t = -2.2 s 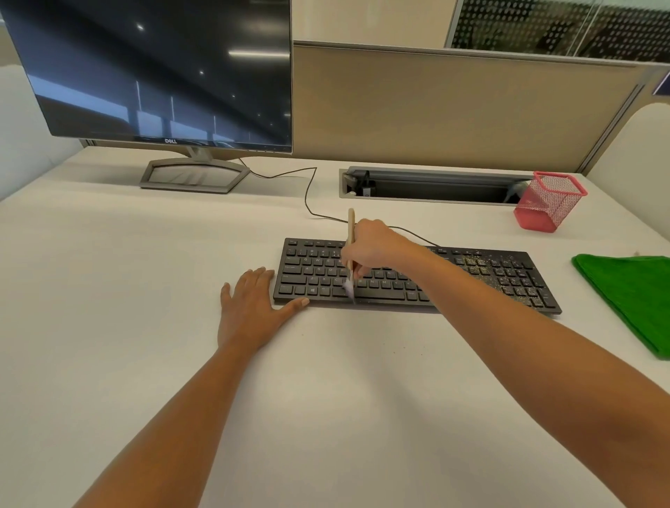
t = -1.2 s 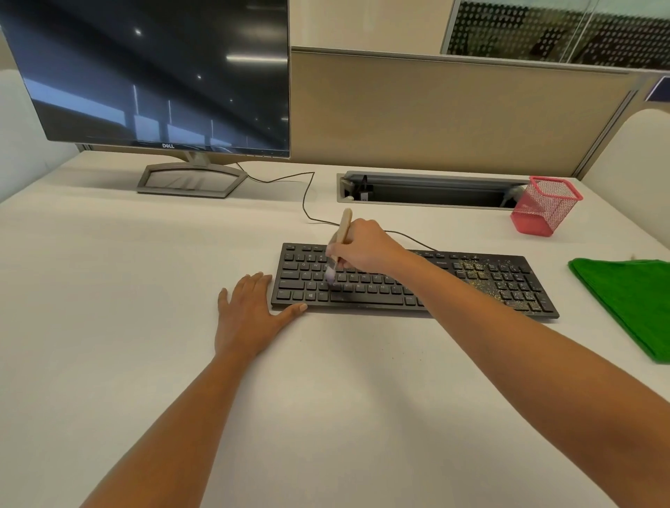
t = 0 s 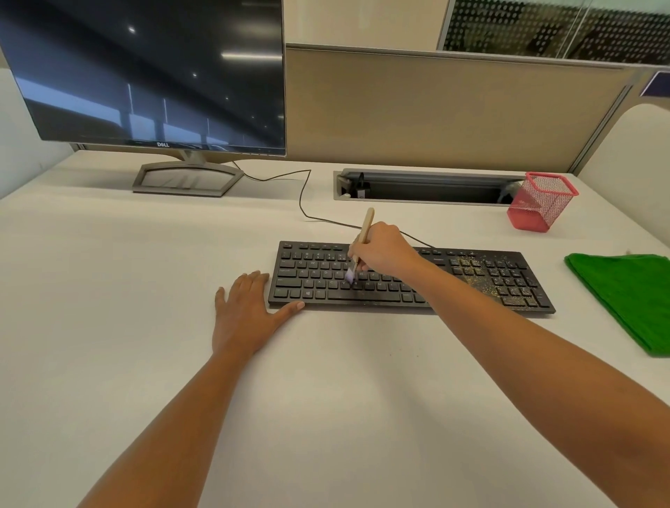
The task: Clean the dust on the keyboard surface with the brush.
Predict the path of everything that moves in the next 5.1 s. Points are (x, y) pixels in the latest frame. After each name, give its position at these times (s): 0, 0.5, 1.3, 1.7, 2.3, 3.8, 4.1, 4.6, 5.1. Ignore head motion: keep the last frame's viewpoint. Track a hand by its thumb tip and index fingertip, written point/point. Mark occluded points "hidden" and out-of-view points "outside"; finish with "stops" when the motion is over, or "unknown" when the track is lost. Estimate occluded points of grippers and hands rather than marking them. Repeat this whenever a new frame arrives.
small wooden-handled brush: (359, 246) (359, 246) (353, 244) (357, 254) (364, 252) (376, 245) (374, 253) (371, 248) (372, 243)
right hand: (351, 248)/(353, 254) (350, 246)/(353, 252) (346, 240)/(342, 245) (352, 256)/(356, 252) (357, 250)/(361, 250) (368, 241)/(371, 246) (366, 252)/(370, 256) (364, 244)/(368, 248) (369, 241)/(374, 242)

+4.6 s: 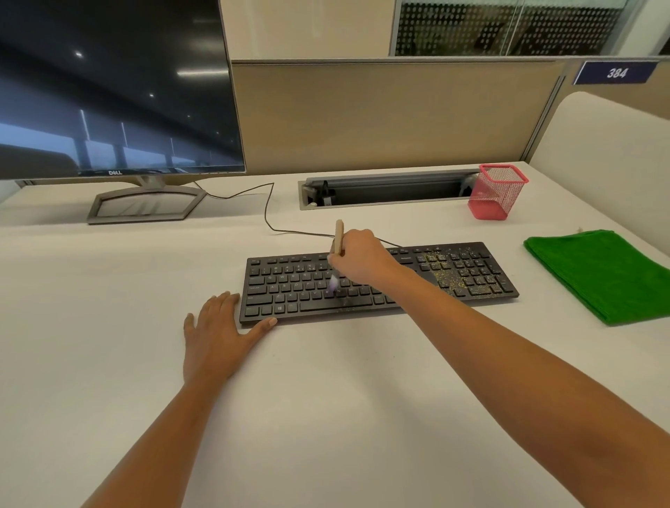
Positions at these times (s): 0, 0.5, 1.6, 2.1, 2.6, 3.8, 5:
small wooden-handled brush: (337, 256) (337, 251) (340, 259) (350, 262) (355, 260) (353, 251) (365, 255)
right hand: (329, 252)/(335, 256) (334, 249)/(339, 249) (334, 264)/(344, 264) (342, 264)/(348, 265) (348, 262)/(354, 264) (345, 250)/(352, 254) (360, 253)/(364, 254)

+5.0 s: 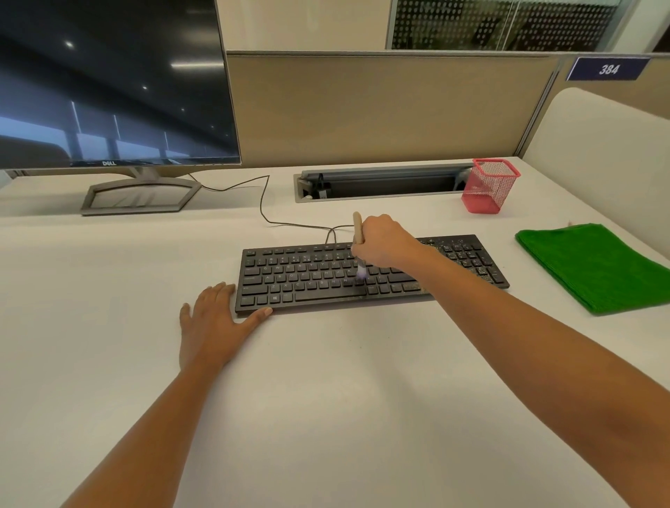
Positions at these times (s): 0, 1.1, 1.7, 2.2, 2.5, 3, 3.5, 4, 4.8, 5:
small wooden-handled brush: (359, 246) (357, 240) (350, 249) (348, 246) (356, 247) (358, 251) (364, 250) (372, 243) (377, 242) (370, 238)
right hand: (354, 244)/(359, 245) (349, 237)/(354, 243) (343, 249)/(346, 255) (341, 243)/(343, 251) (347, 248)/(356, 255) (351, 253)/(354, 259) (355, 248)/(358, 254) (364, 239)/(366, 247) (369, 243)/(376, 241) (363, 238)/(367, 244)

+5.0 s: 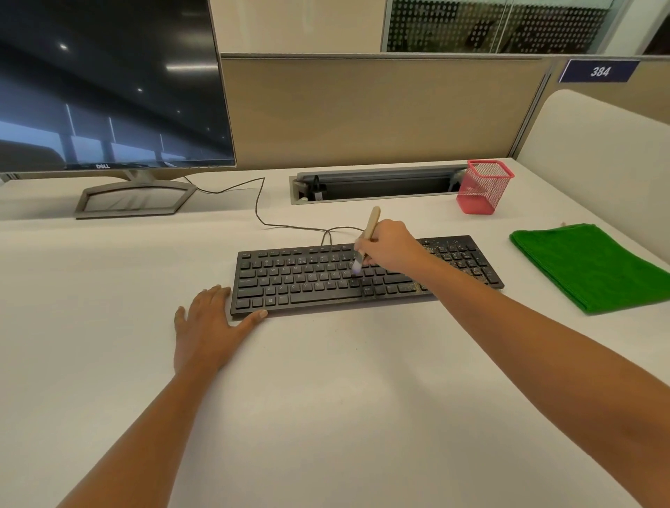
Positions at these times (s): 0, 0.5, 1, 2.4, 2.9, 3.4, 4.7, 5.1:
small wooden-handled brush: (365, 240) (380, 242) (381, 245) (391, 241) (379, 246) (381, 248) (433, 248) (410, 255)
right hand: (358, 239)/(363, 246) (371, 239)/(376, 247) (372, 244)/(374, 253) (381, 239)/(385, 247) (367, 245)/(365, 252) (371, 246)/(374, 257) (421, 244)/(420, 253) (396, 255)/(392, 264)

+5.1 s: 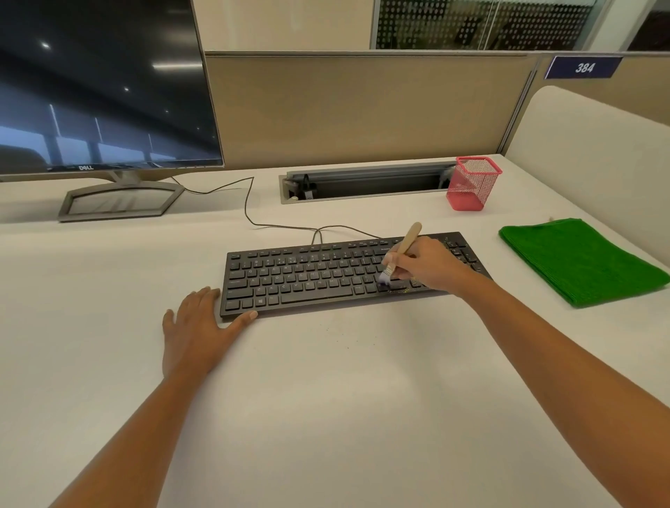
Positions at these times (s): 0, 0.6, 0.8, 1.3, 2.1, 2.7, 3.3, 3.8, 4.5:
small wooden-handled brush: (400, 252) (382, 255) (402, 254) (411, 263) (420, 265) (441, 258) (441, 266) (427, 280) (433, 294)
right hand: (386, 252)/(382, 262) (371, 257)/(368, 260) (391, 256)/(388, 259) (401, 256)/(399, 267) (412, 258)/(408, 269) (435, 247)/(427, 262) (433, 255)/(426, 270) (423, 269)/(414, 278) (424, 283)/(421, 288)

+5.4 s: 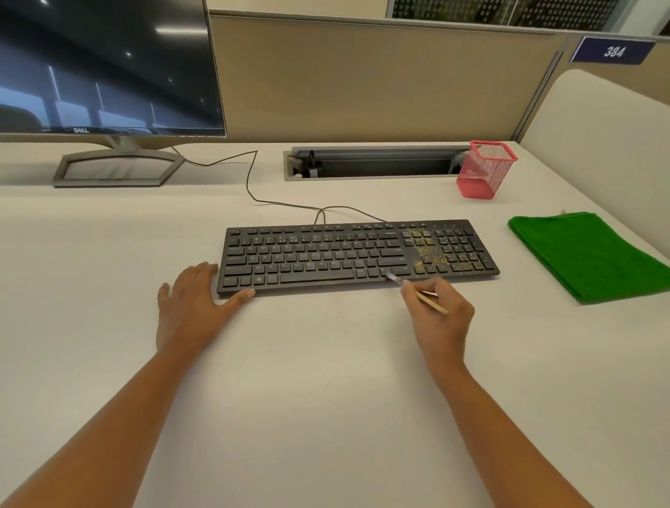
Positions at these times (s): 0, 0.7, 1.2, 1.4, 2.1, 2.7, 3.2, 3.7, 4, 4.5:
small wooden-handled brush: (417, 293) (423, 274) (421, 257) (419, 250) (405, 258) (396, 247) (391, 245) (377, 248) (376, 259) (386, 260)
right hand: (405, 283)/(409, 294) (409, 269)/(407, 264) (410, 250)/(406, 255) (410, 243)/(406, 248) (393, 251)/(394, 258) (387, 239)/(383, 246) (383, 235)/(378, 246) (371, 239)/(363, 250) (366, 253)/(365, 262) (375, 254)/(367, 261)

